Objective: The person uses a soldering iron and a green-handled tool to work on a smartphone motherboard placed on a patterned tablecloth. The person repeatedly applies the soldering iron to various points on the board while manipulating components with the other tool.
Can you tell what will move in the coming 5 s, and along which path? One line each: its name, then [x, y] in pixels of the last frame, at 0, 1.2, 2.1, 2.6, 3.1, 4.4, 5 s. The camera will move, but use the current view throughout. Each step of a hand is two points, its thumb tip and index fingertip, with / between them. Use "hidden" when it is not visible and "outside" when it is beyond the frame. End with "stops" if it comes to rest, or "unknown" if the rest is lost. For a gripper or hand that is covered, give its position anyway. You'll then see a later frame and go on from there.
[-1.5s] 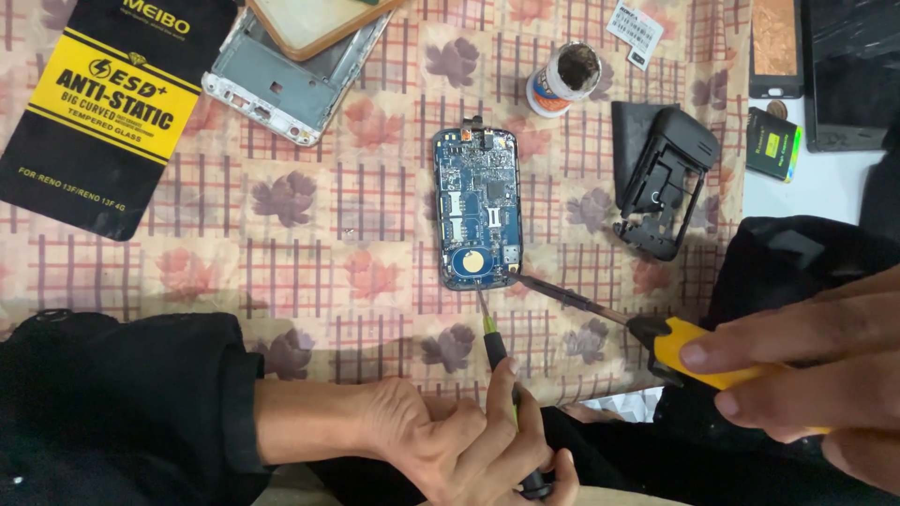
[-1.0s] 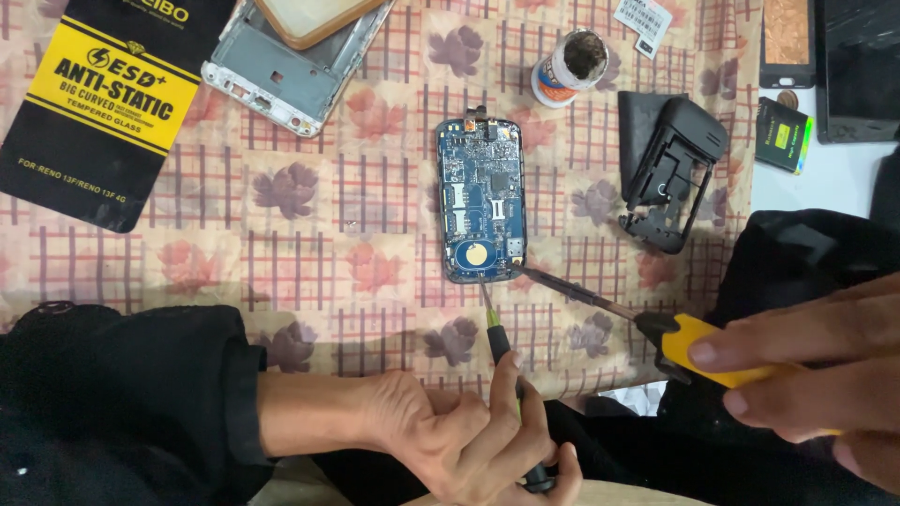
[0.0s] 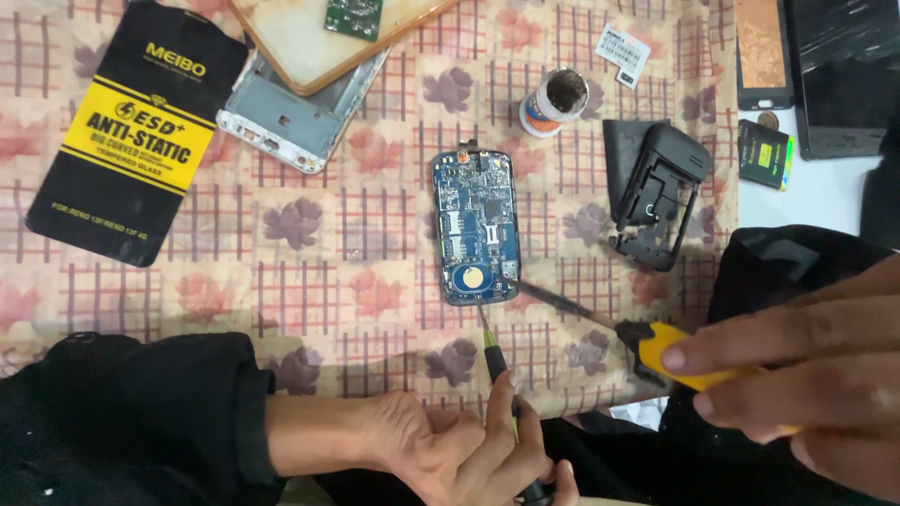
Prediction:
yellow soldering iron: [672, 351] [659, 326] [657, 342] [651, 339] [662, 343] [673, 360] [693, 344]
green and black screwdriver: [502, 382] [500, 386] [496, 390] [486, 405] [493, 397] stops
left hand: [530, 455]/[554, 451] [529, 475]/[549, 456] [541, 477]/[556, 465] [510, 469]/[500, 439] [519, 458]/[574, 489] [538, 459]/[551, 456] [535, 457]/[548, 458]
right hand: [767, 421]/[718, 392] [706, 397]/[762, 379] [734, 384]/[682, 377] [720, 384]/[679, 371] [719, 385]/[690, 367] [705, 398]/[707, 389] [736, 411]/[750, 389]

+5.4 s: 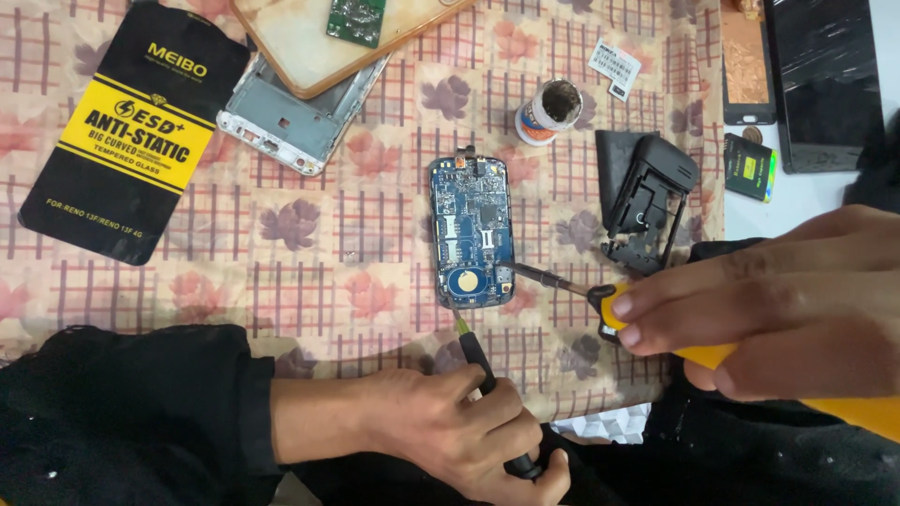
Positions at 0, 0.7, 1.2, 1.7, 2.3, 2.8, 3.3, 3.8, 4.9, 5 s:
yellow soldering iron: [668, 335] [675, 328] [673, 327] [676, 308] [676, 313] [679, 327] [678, 317] [765, 303] [676, 238] [662, 235]
left hand: [529, 447]/[542, 447] [515, 429]/[558, 463] [524, 430]/[545, 455] [518, 439]/[552, 470] [512, 432]/[550, 468] [507, 435]/[550, 470] [509, 458]/[549, 474] [513, 445]/[551, 482] [524, 471]/[534, 473] [523, 468]/[533, 470]
right hand: [707, 377]/[733, 367] [726, 360]/[756, 347] [727, 361]/[767, 351] [730, 372]/[728, 351] [713, 357]/[712, 339] [703, 371]/[704, 351] [707, 352]/[714, 342] [842, 357]/[808, 343] [728, 268]/[762, 251] [719, 262]/[754, 249]

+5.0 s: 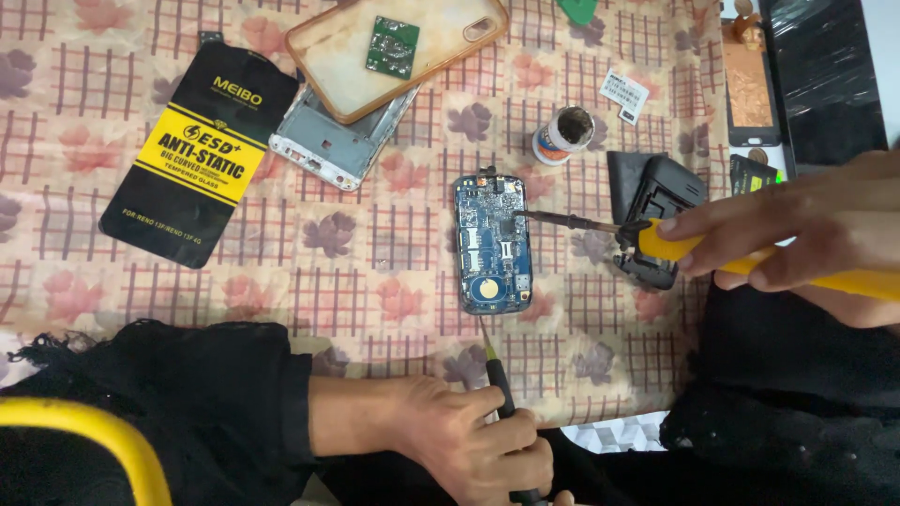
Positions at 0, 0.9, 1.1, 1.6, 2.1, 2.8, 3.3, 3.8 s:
yellow soldering iron: [672, 245] [679, 250] [684, 250] [687, 243] [737, 143] [786, 159] [678, 215] [659, 225]
right hand: [729, 270]/[761, 256] [750, 289]/[770, 267] [757, 297]/[776, 279] [761, 293]/[778, 273] [783, 205]/[790, 182] [768, 223]/[771, 202] [748, 264]/[778, 245] [739, 277]/[751, 253]

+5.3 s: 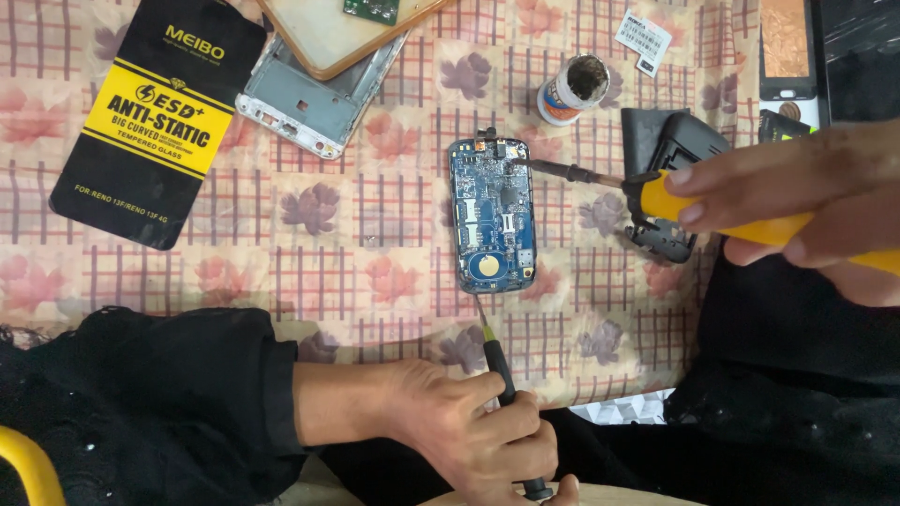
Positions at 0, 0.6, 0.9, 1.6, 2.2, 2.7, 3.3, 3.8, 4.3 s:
yellow soldering iron: [669, 201] [665, 201] [665, 204] [670, 219] [663, 228] [678, 206] [669, 213] [668, 214] [672, 207]
left hand: [531, 452]/[566, 465] [531, 453]/[564, 465] [536, 464]/[563, 459] [551, 470]/[512, 422] [546, 465]/[548, 442] [544, 470]/[508, 419] [547, 471]/[517, 419] [541, 450]/[544, 439] [528, 443]/[536, 441]
right hand: [749, 255]/[770, 236] [753, 251]/[762, 241] [732, 259]/[769, 230] [725, 268]/[766, 248] [730, 286]/[746, 262] [755, 254]/[784, 237] [732, 269]/[763, 249] [722, 261]/[760, 244] [729, 267]/[759, 244]

